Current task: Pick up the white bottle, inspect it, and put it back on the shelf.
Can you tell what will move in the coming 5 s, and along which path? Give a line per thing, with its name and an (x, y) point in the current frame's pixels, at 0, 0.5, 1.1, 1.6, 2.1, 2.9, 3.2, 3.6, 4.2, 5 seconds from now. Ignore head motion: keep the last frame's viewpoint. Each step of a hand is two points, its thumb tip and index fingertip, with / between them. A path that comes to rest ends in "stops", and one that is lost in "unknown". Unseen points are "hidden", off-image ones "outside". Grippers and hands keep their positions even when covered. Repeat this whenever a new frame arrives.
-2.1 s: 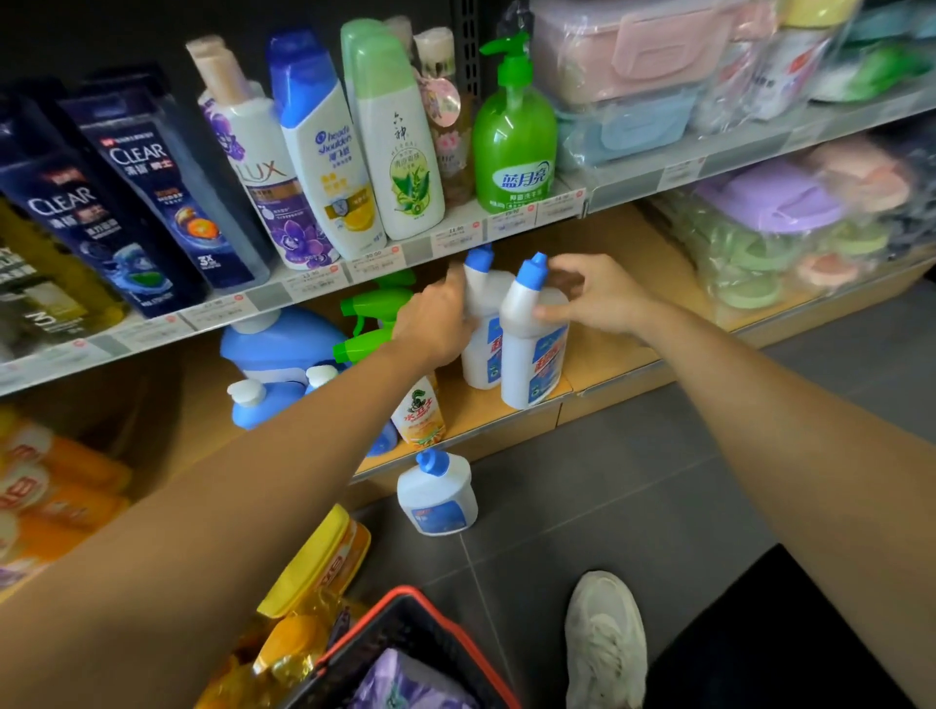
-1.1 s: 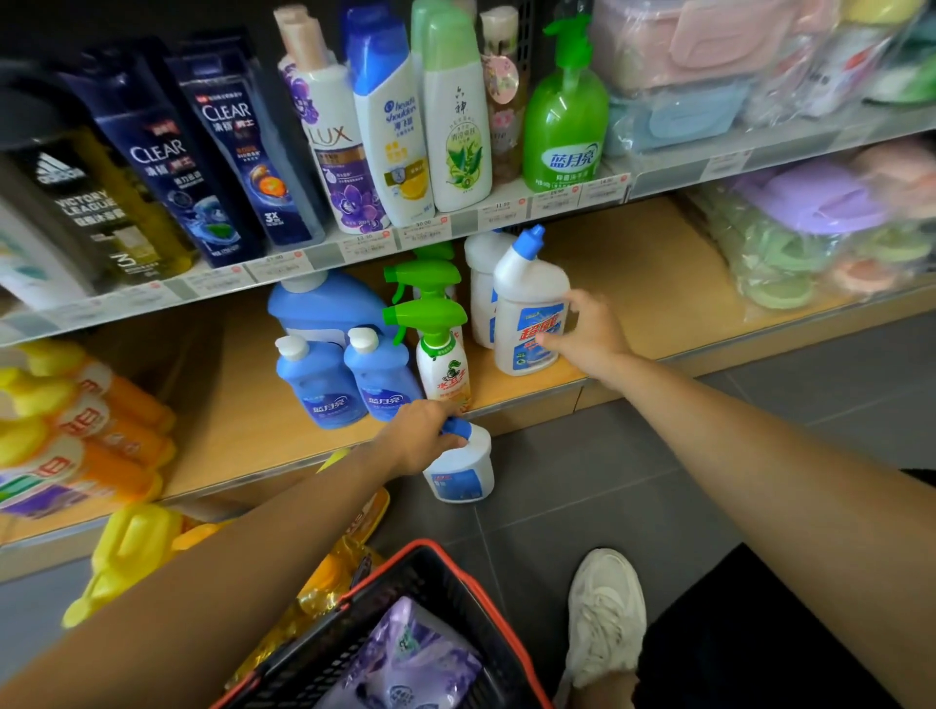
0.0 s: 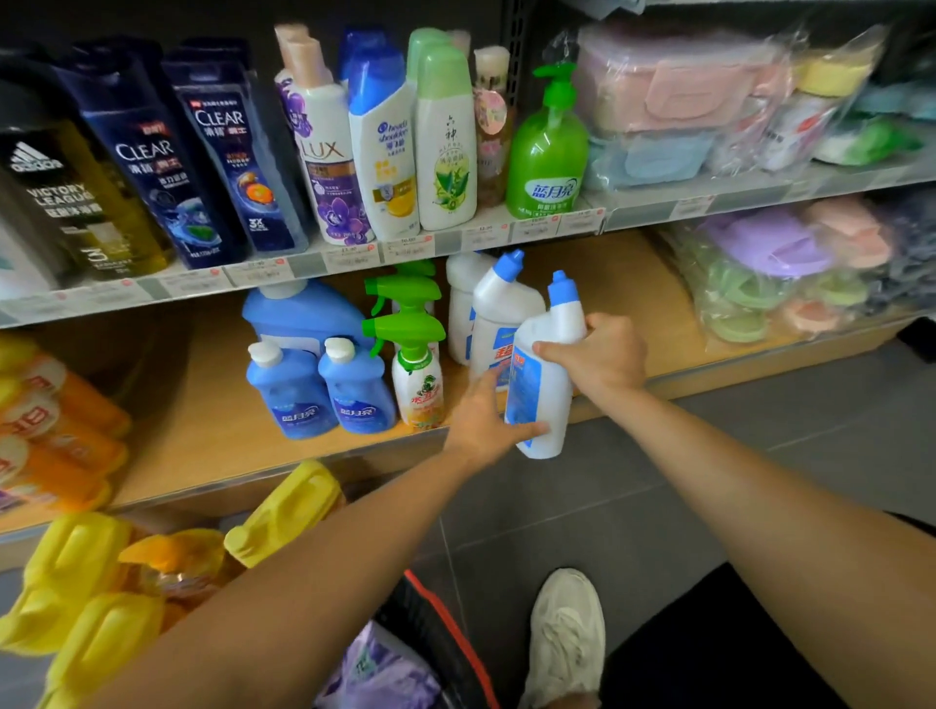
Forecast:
white cleaner bottle with blue cap: (543, 380) (529, 363) (528, 352) (524, 342) (517, 344) (499, 355) stops
yellow detergent jug: (288, 515) (288, 515) (288, 515) (288, 515) (288, 515) (171, 577) (202, 563) (200, 549) outside (70, 417)
yellow detergent jug: (102, 643) (102, 643) (102, 643) (102, 643) (102, 643) (102, 643) (113, 680) (109, 678) (89, 688) outside
left hand: (545, 425)/(505, 367) (537, 409)/(502, 349) (523, 387)/(497, 359) (512, 375)/(490, 353) (493, 442)/(482, 402) (76, 621)/(91, 585) (103, 648)/(87, 619) (103, 641)/(99, 624) (71, 650)/(78, 622) outside
right hand: (532, 344)/(564, 342) (518, 334)/(547, 337) (516, 288)/(518, 276) (526, 342)/(531, 299) (519, 360)/(541, 314) (283, 528)/(275, 504) (277, 539)/(254, 500) (262, 526)/(278, 503) (68, 400)/(114, 397) (140, 414)/(162, 367)

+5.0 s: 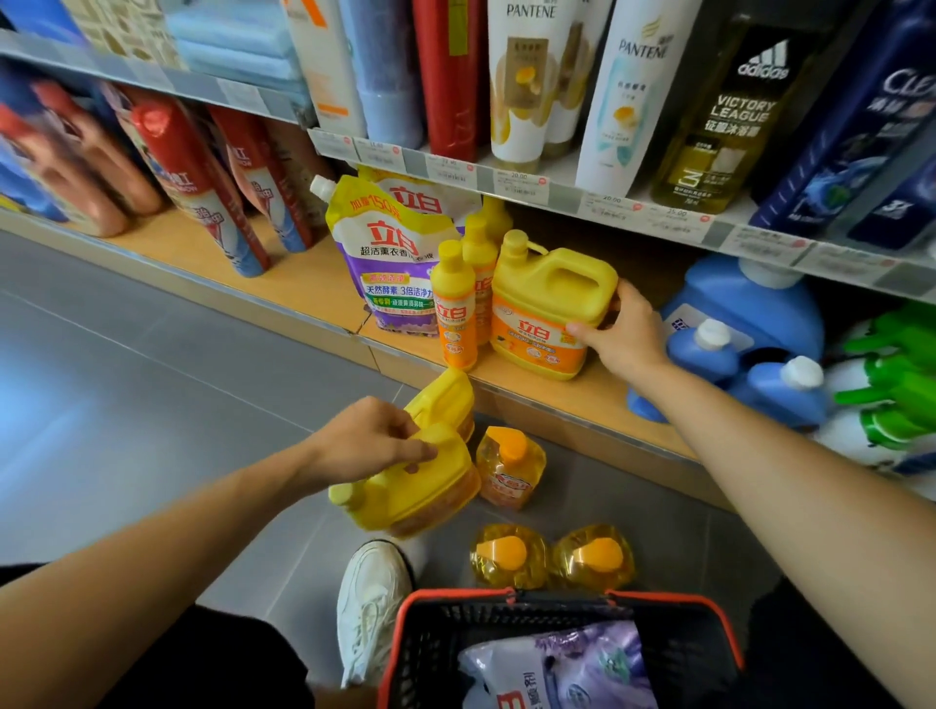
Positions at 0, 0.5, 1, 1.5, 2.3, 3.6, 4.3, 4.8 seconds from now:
yellow detergent jug: (548, 310) (554, 285) (585, 235) stops
yellow detergent jug: (414, 485) (444, 356) (518, 325) (551, 327) (544, 304) (565, 256) stops
yellow detergent jug: (443, 406) (443, 406) (443, 406) (443, 406) (434, 433) (549, 317) (538, 322) (534, 324)
left hand: (435, 444)/(419, 461) (484, 300)/(462, 316) (546, 270)/(528, 283) (475, 312)/(467, 272) (451, 400)/(440, 400) (511, 330)/(507, 262) (509, 323)/(522, 258) (507, 364)/(513, 324)
right hand: (564, 326)/(593, 292) (571, 322)/(600, 281) (543, 366)/(564, 257) (555, 359)/(583, 312) (546, 336)/(587, 313) (545, 359)/(581, 311) (549, 348)/(576, 333) (595, 510)/(587, 457)

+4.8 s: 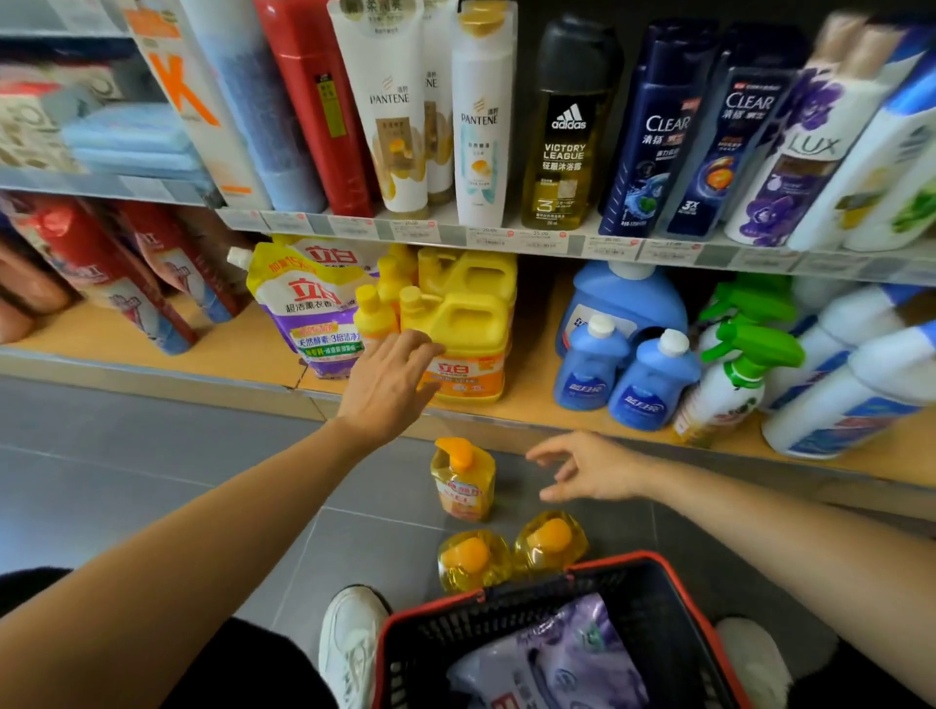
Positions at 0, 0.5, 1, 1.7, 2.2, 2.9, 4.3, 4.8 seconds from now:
orange pump soap bottle: (551, 541) (543, 548) (555, 442) (541, 361) (560, 289) stops
orange pump soap bottle: (464, 479) (460, 487) (446, 474) (446, 473) (446, 473) (464, 456) (551, 354) (560, 354)
small blue bottle with white cap: (589, 365) (589, 365) (589, 365) (589, 365) (598, 361) (611, 373) (628, 354) (610, 367)
left hand: (438, 386)/(436, 350) (457, 471)/(460, 444) (447, 450)/(437, 430) (443, 449)/(437, 429) (440, 447)/(436, 425) (466, 439)/(464, 416) (545, 352)/(538, 278) (545, 376)/(557, 286)
right hand: (539, 498)/(525, 454) (547, 559)/(535, 530) (573, 400)/(578, 390) (537, 313)/(548, 295) (602, 351)/(598, 306) (619, 361)/(602, 320) (530, 369)/(561, 323) (610, 355)/(619, 313)

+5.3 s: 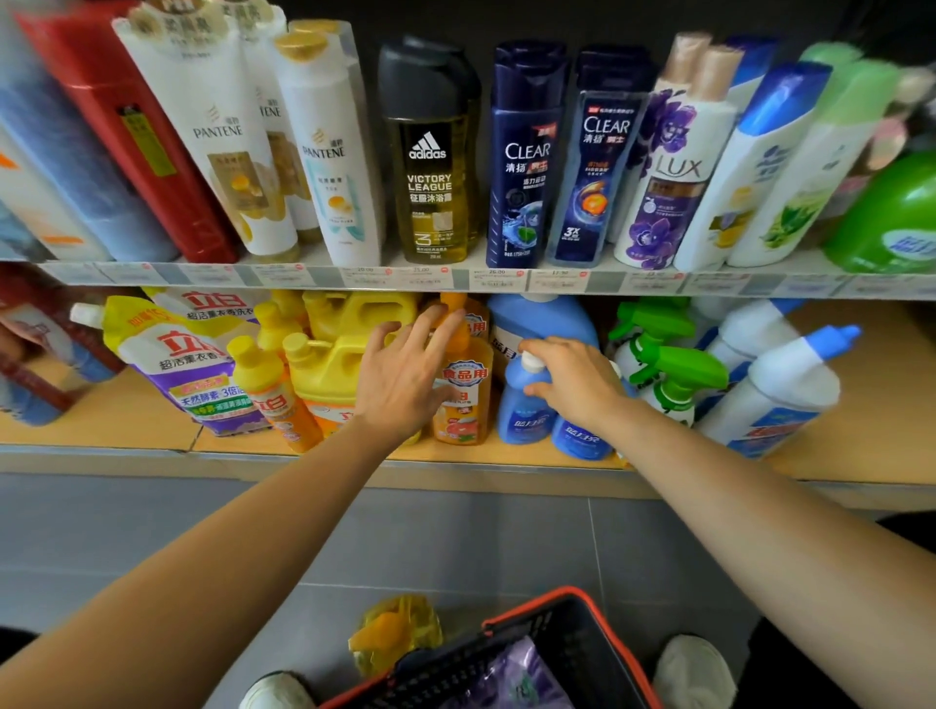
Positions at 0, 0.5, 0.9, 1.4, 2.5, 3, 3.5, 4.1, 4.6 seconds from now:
orange pump soap bottle: (395, 634) (395, 634) (395, 634) (396, 634) (471, 442) (464, 416) stops
small blue bottle with white cap: (526, 399) (525, 402) (532, 414) (532, 414) (532, 414) (532, 414) (532, 414) (531, 405) (525, 428)
black shopping basket with red rim: (512, 668) (512, 668) (512, 668) outside outside outside stops
left hand: (455, 399)/(452, 312) (441, 377)/(448, 307) (424, 522)/(422, 492) (384, 658)/(390, 615) (478, 391)/(456, 363) (453, 367)/(444, 341) (435, 423)/(410, 382) (438, 397)/(418, 363) (454, 417)/(449, 342)
right hand: (528, 389)/(523, 346) (529, 389)/(523, 349) (521, 416)/(514, 352) (528, 635)/(505, 617) (551, 604)/(553, 600) (501, 472)/(515, 416) (468, 394)/(474, 366) (537, 372)/(535, 338) (528, 397)/(526, 385)

